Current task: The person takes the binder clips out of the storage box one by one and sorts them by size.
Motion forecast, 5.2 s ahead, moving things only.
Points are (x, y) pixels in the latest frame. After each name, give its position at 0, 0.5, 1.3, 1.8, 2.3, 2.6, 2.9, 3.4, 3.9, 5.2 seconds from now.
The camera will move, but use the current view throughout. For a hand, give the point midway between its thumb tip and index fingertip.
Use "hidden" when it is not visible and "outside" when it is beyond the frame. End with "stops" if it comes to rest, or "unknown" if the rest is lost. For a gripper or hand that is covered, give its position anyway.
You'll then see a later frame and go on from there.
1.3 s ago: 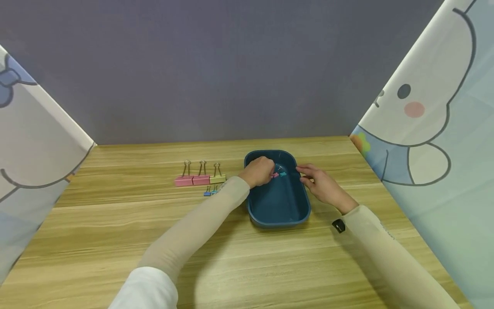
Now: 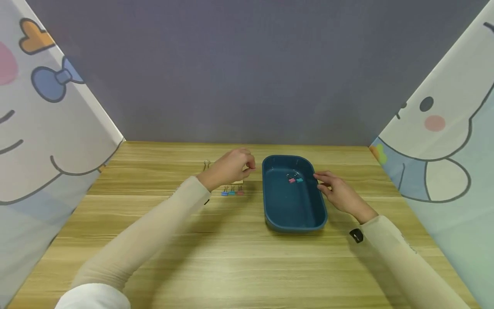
left hand: (252, 173) (226, 183) (212, 197) (215, 197) (216, 194) (225, 185) (237, 183) (263, 181) (282, 181) (293, 181)

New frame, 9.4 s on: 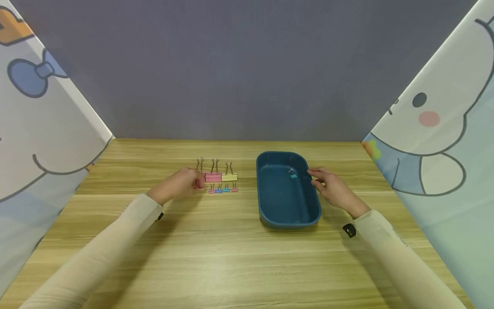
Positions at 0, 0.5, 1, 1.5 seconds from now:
left hand: (197, 192) (198, 195) (200, 190) (219, 179)

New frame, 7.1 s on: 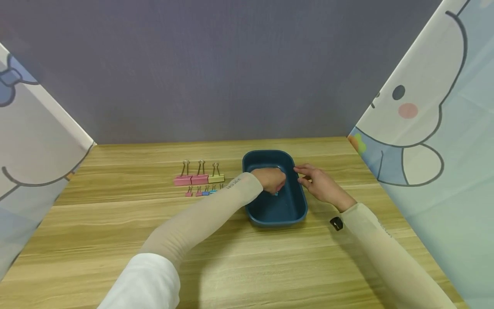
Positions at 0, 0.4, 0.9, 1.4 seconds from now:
small teal binder clip: (276, 194) (276, 193) (274, 193) (264, 183)
left hand: (275, 194) (276, 193) (272, 194) (263, 185)

